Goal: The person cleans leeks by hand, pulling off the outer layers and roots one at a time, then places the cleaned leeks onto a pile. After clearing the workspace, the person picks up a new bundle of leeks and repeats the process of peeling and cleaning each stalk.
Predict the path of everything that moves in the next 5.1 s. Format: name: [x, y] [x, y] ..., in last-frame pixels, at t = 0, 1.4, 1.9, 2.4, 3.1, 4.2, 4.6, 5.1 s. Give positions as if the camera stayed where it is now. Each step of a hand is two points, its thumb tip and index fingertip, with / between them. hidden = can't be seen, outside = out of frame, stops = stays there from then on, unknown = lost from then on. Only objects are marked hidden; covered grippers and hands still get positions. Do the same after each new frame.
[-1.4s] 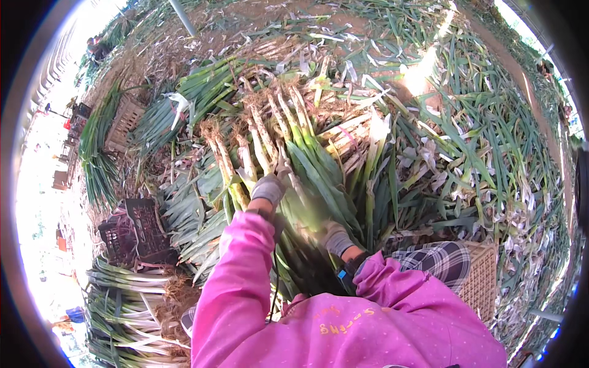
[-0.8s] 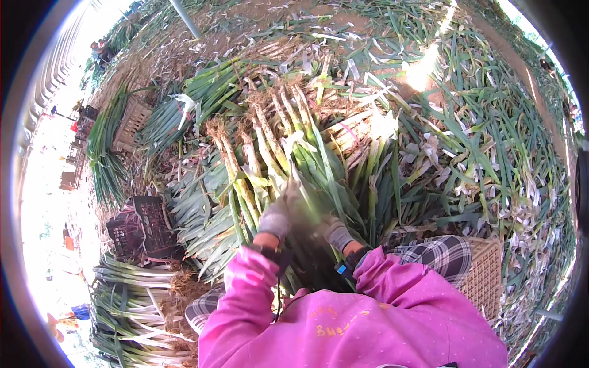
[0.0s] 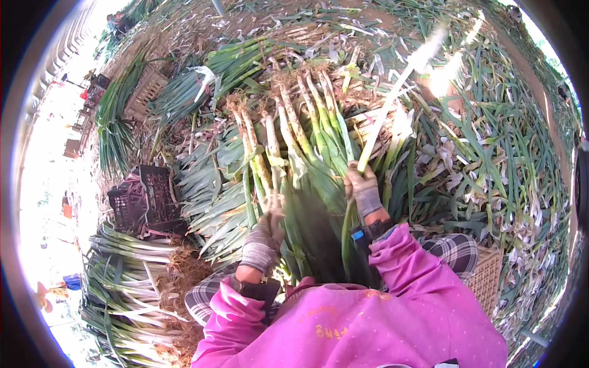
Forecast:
bunch of leeks: [370, 147] [328, 163] [327, 164] [324, 166] [327, 182] [330, 183] [349, 182] [341, 147]
small knife: [277, 193] [317, 202] [310, 190] [289, 169] [282, 166] [292, 180] [310, 164] [292, 172]
left hand: [277, 229]/[274, 215] [316, 244]/[300, 231] [313, 234]/[298, 223] [293, 191]/[280, 177] [291, 182]/[286, 167] [297, 200]/[291, 186] [315, 175]/[307, 170] [305, 205]/[294, 193]
right hand: [349, 167]/[349, 166] [330, 203]/[340, 186] [327, 205]/[336, 186] [331, 221]/[339, 204] [337, 237]/[342, 221] [336, 227]/[342, 218] [357, 223]/[356, 219] [331, 187]/[333, 181]

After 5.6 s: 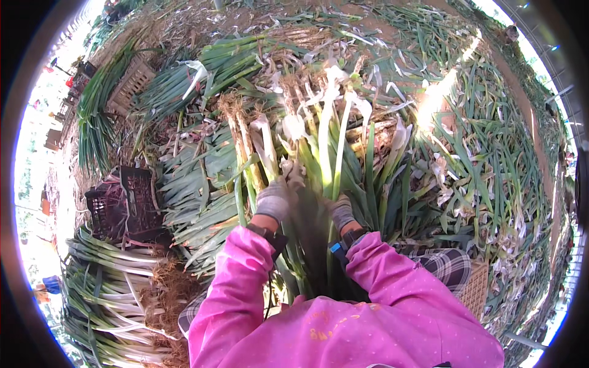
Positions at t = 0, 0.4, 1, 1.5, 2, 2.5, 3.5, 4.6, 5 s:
bunch of leeks: [331, 161] [316, 167] [326, 184] [335, 189] [350, 190] [370, 204] [351, 209] [347, 213] [350, 217]
small knife: [291, 173] [288, 122] [299, 177] [310, 262] [318, 269] [355, 339] stops
left hand: [295, 186]/[283, 182] [297, 142]/[290, 133] [292, 200]/[285, 197] [303, 294]/[289, 277] [307, 291]/[291, 276] [343, 235]/[343, 221] [219, 152]/[216, 135] [345, 189]/[329, 190] [334, 209]/[330, 208]
right hand: [320, 196]/[323, 194] [311, 209]/[317, 201] [329, 231]/[331, 223] [338, 235]/[338, 227] [347, 231]/[352, 221] [363, 263]/[364, 249] [358, 277]/[355, 256] [355, 279]/[355, 263] [360, 278]/[359, 269]

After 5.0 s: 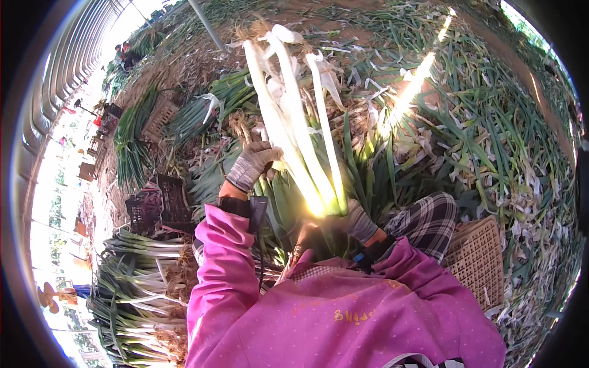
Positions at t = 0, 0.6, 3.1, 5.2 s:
bunch of leeks: [306, 164] [309, 163] [316, 106] [344, 107]
left hand: [280, 148]/[281, 151] [281, 153]/[284, 153] [176, 88]/[196, 87] [294, 109]/[295, 109]
right hand: [326, 216]/[326, 210] [332, 216]/[328, 207] [320, 121]/[323, 116] [356, 131]/[361, 122]

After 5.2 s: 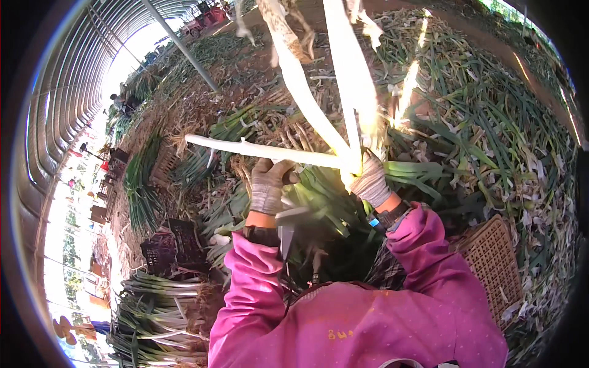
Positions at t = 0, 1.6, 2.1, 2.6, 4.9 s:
bunch of leeks: [329, 143] [315, 158] [312, 164] [300, 181] [292, 205]
peeled leek leaves: [308, 195] [260, 223] stops
left hand: [283, 154]/[284, 153] [294, 208]/[292, 201] [252, 195]/[250, 185] [268, 174]/[271, 175] [203, 187]/[175, 162]
right hand: [345, 163]/[348, 154] [330, 181]/[331, 180] [332, 184]/[334, 179] [325, 198]/[332, 195] [365, 214]/[358, 191]

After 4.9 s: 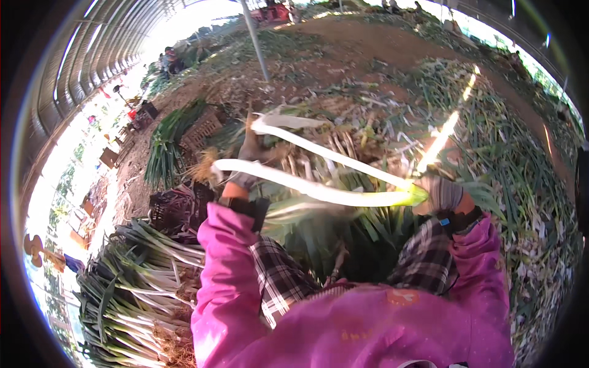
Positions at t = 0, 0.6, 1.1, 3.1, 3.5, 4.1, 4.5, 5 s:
bunch of leeks: [354, 189] [365, 194] [155, 219] hidden hidden hidden hidden hidden
small knife: [339, 261] [339, 261] [339, 261] [278, 221] [332, 230] [345, 230] [343, 231] [324, 200]
peeled leek leaves: [299, 210] [299, 210] [299, 210] [314, 206] [511, 132] hidden hidden hidden
single leek: hidden hidden [298, 182] [298, 182] [298, 182] [333, 187] [337, 195] [335, 195]
left hand: [282, 144]/[261, 112] [307, 202]/[318, 158] [175, 240]/[162, 238] [292, 243]/[287, 239] [333, 262]/[328, 249] [343, 262]/[340, 247] [344, 266]/[336, 252] [331, 218]/[320, 215]
right hand: [416, 210]/[412, 192] [421, 201]/[414, 183] [287, 153]/[277, 139] [354, 193]/[356, 194] [426, 175]/[428, 172] [348, 221]/[355, 220] [350, 221]/[352, 225] [357, 217]/[363, 223]

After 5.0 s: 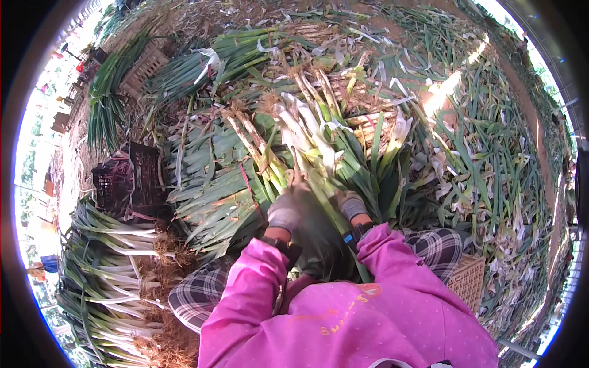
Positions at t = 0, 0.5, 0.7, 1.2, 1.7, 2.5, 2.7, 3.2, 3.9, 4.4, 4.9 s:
small knife: [296, 172] [265, 133] [272, 142] [276, 175] [291, 230] [261, 202] [256, 179] [252, 147] [248, 127] [241, 144] [280, 219]
single leek: [315, 179] [302, 170] [306, 170] [317, 177] [339, 146] [304, 135] [304, 135] [304, 135] [304, 135] [304, 135] hidden
bunch of leeks: [274, 167] [274, 167] [274, 167] [274, 167] [274, 167] [275, 168] [285, 168] [289, 168] [284, 162] [286, 178] [308, 186]
left hand: [306, 200]/[291, 193] [280, 151]/[278, 139] [283, 159]/[284, 148] [291, 192]/[283, 179] [301, 257]/[287, 242] [274, 230]/[260, 221] [270, 201]/[267, 192] [262, 170]/[258, 158] [259, 144]/[252, 139] [256, 161]/[251, 155] [286, 246]/[273, 233]
right hand: [337, 187]/[342, 192] [326, 212]/[329, 203] [335, 214]/[337, 198] [330, 212]/[339, 198] [354, 179]/[352, 170] [283, 192]/[285, 185] [281, 211]/[287, 201] [294, 207]/[301, 198] [291, 198]/[298, 192] [297, 224]/[305, 217] [321, 206]/[321, 203]

